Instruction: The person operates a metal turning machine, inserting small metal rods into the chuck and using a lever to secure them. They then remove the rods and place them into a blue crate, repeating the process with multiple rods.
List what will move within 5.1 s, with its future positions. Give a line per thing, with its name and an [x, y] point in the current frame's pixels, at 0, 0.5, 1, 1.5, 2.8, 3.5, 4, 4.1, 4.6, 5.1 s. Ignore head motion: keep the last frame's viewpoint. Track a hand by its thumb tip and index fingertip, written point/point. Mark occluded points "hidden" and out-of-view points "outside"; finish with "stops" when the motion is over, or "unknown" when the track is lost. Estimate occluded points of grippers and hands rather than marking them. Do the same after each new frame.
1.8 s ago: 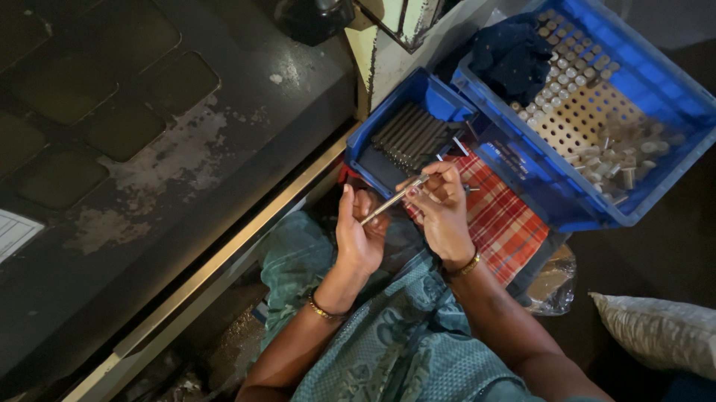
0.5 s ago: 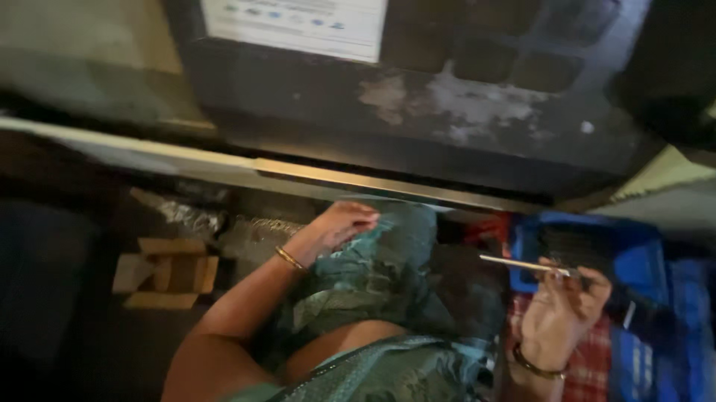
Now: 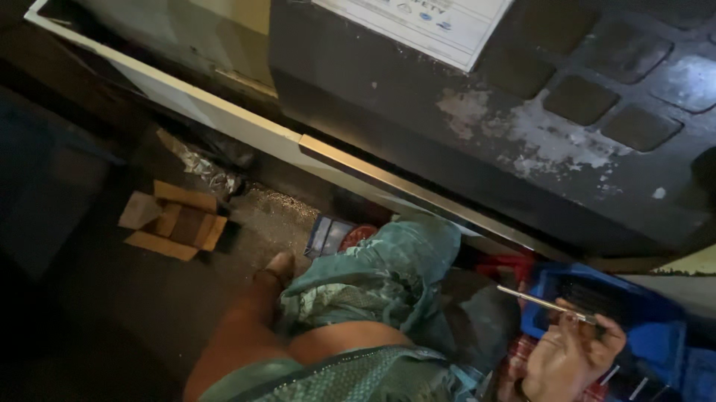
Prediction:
machined steel rod: [545, 304] [542, 311] [489, 313] [481, 358] [560, 399] [526, 350] [517, 344] [520, 346] [510, 341] [507, 341]
small steel snap gauge: hidden hidden [582, 372] [582, 372] [555, 317] [511, 327] [508, 333] stops
left hand: [293, 269]/[292, 263] [225, 207]/[220, 206] [458, 298]/[464, 287] [475, 341]/[472, 335] [563, 302]/[564, 312] [536, 312]/[523, 329] [534, 319]/[520, 334] stops
right hand: [566, 316]/[597, 320] [568, 325]/[601, 327] [493, 318]/[511, 310] [480, 366]/[488, 364] [565, 397]/[563, 374] [519, 353]/[527, 350] [514, 353]/[511, 350] [515, 353]/[511, 349] [506, 351]/[497, 350] [511, 350]/[489, 347]

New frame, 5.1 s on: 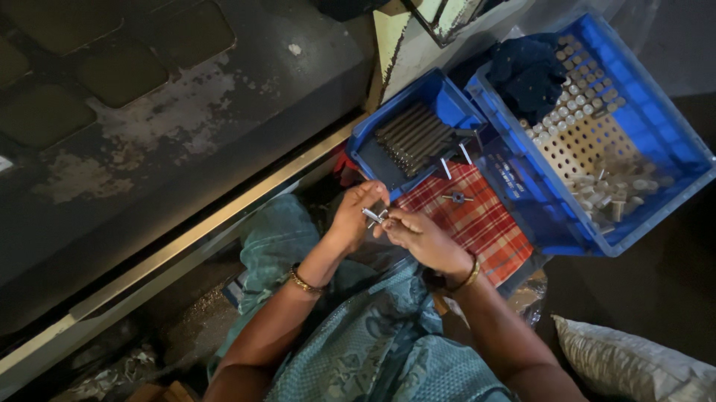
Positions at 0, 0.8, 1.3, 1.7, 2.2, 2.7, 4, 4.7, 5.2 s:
machined steel rod: [378, 220] [372, 210] [374, 245] [379, 257] [418, 230] [462, 225] [467, 191] [393, 208] [387, 208]
small steel snap gauge: [377, 216] [373, 208] [373, 239] [379, 244] [367, 208] [427, 182] stops
steel snap gauge: [444, 168] [444, 168] [444, 168] [444, 168] [444, 168] [444, 168] [443, 137] [388, 210] [392, 213]
left hand: [377, 185]/[384, 204] [373, 176]/[379, 194] [382, 207]/[378, 227] [391, 218]/[382, 235] [379, 199]/[372, 196] [416, 186]/[431, 182] [438, 140]/[435, 139] [386, 177]/[392, 200] [390, 181]/[393, 208]
right hand: [384, 223]/[377, 236] [379, 218]/[381, 218] [368, 258]/[371, 251] [363, 267]/[373, 264] [400, 230]/[407, 238] [442, 218]/[448, 237] [482, 206]/[478, 192] [399, 222]/[397, 212] [397, 223]/[397, 219]

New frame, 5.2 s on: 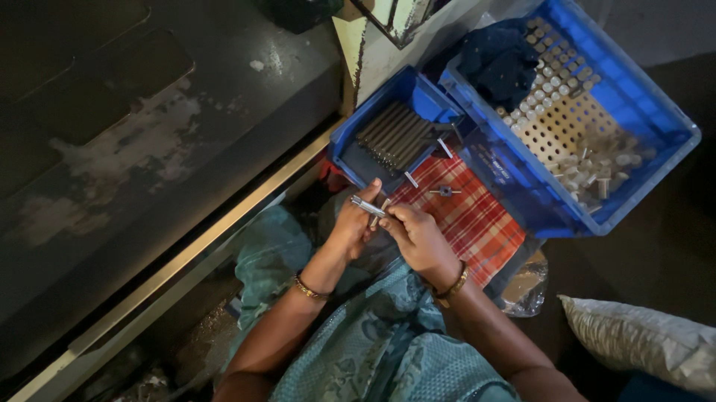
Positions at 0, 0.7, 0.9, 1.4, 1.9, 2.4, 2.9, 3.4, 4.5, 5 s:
machined steel rod: [374, 209] [371, 211] [369, 211] [418, 255] [493, 221] [486, 215] [470, 198] [453, 187] [383, 202] [378, 203]
steel snap gauge: [378, 213] [379, 218] [378, 219] [367, 181] [426, 160] [420, 169] stops
larger steel snap gauge: [443, 147] [443, 147] [443, 147] [443, 147] [443, 147] [443, 147] [443, 153] [401, 175] [374, 200] [380, 207]
left hand: [375, 181]/[380, 207] [378, 181]/[385, 214] [377, 183]/[383, 213] [363, 156]/[366, 187] [416, 161]/[422, 160] [414, 167]/[417, 163] [441, 147]/[442, 146] [389, 161]/[394, 160] [371, 166]/[375, 190] [376, 169]/[382, 191]
right hand: [384, 222]/[385, 218] [380, 230]/[382, 229] [380, 227]/[377, 223] [392, 244]/[426, 255] [466, 212]/[483, 236] [463, 206]/[480, 230] [463, 209]/[467, 204] [456, 201]/[443, 187] [389, 215]/[388, 203] [388, 212]/[388, 218]

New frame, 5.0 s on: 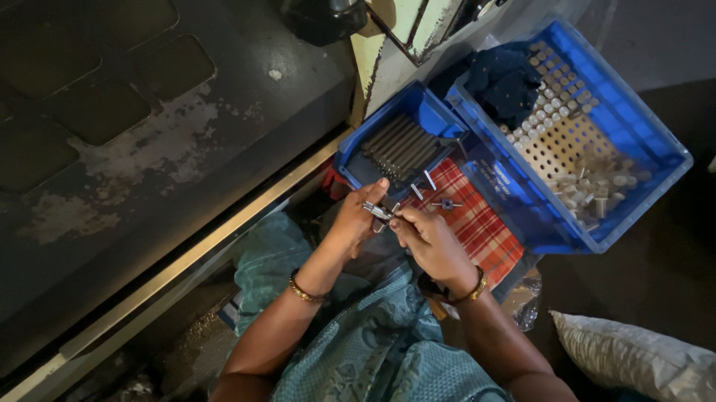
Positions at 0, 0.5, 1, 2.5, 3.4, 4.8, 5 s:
machined steel rod: [383, 214] [385, 213] [384, 220] [380, 210] [372, 213] [453, 246] [473, 230]
larger steel snap gauge: [385, 218] [383, 214] [381, 216] [380, 213] [373, 212] [399, 183] [431, 153]
left hand: [382, 181]/[387, 203] [378, 179]/[383, 202] [382, 182]/[385, 204] [378, 178]/[383, 204] [375, 178]/[379, 203] [399, 153]/[389, 171] [423, 156]/[416, 146]
right hand: [392, 224]/[392, 229] [397, 222]/[392, 224] [394, 226]/[383, 236] [391, 222]/[387, 217] [382, 226]/[378, 225] [425, 237]/[435, 251] [447, 221]/[471, 245]

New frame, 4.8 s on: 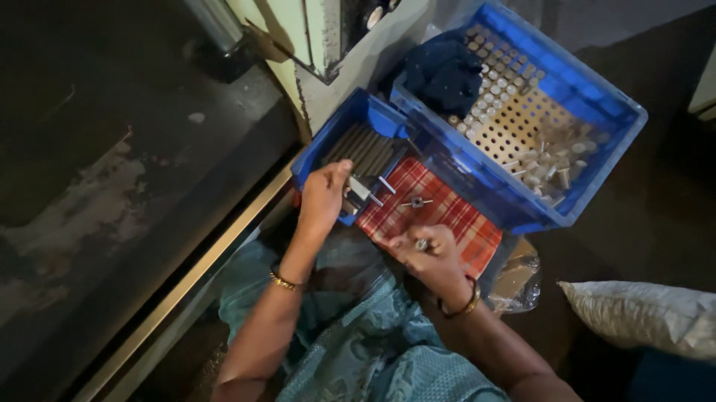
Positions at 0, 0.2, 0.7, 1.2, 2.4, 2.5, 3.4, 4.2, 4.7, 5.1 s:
machined steel rod: [422, 245] [439, 225] [451, 215] [445, 217] [366, 218] [356, 225] [329, 235] [333, 238] [332, 294] [353, 239]
larger steel snap gauge: [355, 193] [380, 158] [396, 169] stops
dull steel snap gauge: [407, 145] [407, 145] [407, 145] [408, 146] [322, 223] [321, 227] [328, 234] [332, 241] [305, 236] [341, 254]
left hand: [352, 162]/[348, 181] [378, 160]/[369, 152] [388, 168]/[391, 170] [399, 157]/[400, 150] [313, 194]/[327, 214] [310, 200]/[327, 227] [318, 206]/[338, 232] [323, 206]/[340, 236] [292, 216]/[309, 238] [339, 246]/[344, 255]
right hand: [393, 241]/[406, 253] [412, 220]/[440, 240] [429, 213]/[453, 232] [424, 215]/[446, 235] [368, 226]/[356, 215] [356, 234]/[348, 226] [334, 243]/[335, 235] [340, 246]/[339, 249] [342, 289]/[337, 289] [346, 264]/[353, 245]

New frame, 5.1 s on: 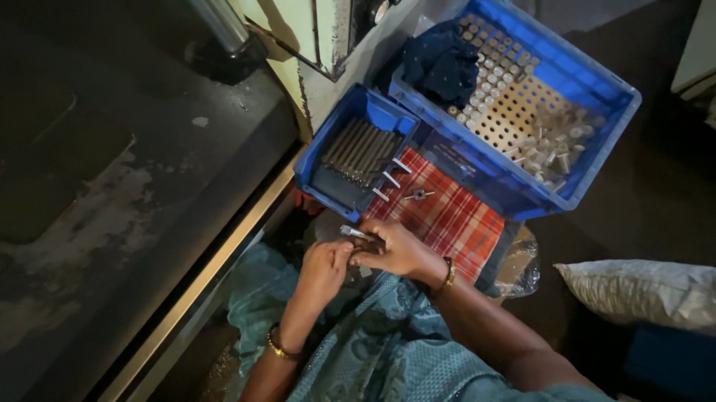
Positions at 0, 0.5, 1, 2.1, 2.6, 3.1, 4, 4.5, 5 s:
machined steel rod: [360, 234] [427, 187] [436, 137] [410, 170] [410, 159] [437, 161] [424, 202] [428, 204] [430, 208]
dull steel snap gauge: [350, 250] [395, 197] [409, 135] [405, 140] stops
left hand: [346, 242]/[351, 251] [360, 230]/[373, 237] [376, 246]/[383, 250] [375, 245]/[381, 251] [374, 244]/[379, 250] [368, 247]/[375, 252] [399, 225]/[394, 222] [395, 226]/[392, 212] [386, 226]/[387, 206]
right hand: [356, 260]/[360, 241] [410, 192]/[413, 192] [420, 137]/[427, 139] [399, 171]/[407, 165] [401, 162]/[408, 157] [427, 160]/[426, 154] [422, 209]/[423, 206] [444, 207]/[447, 187] [448, 215]/[453, 193]

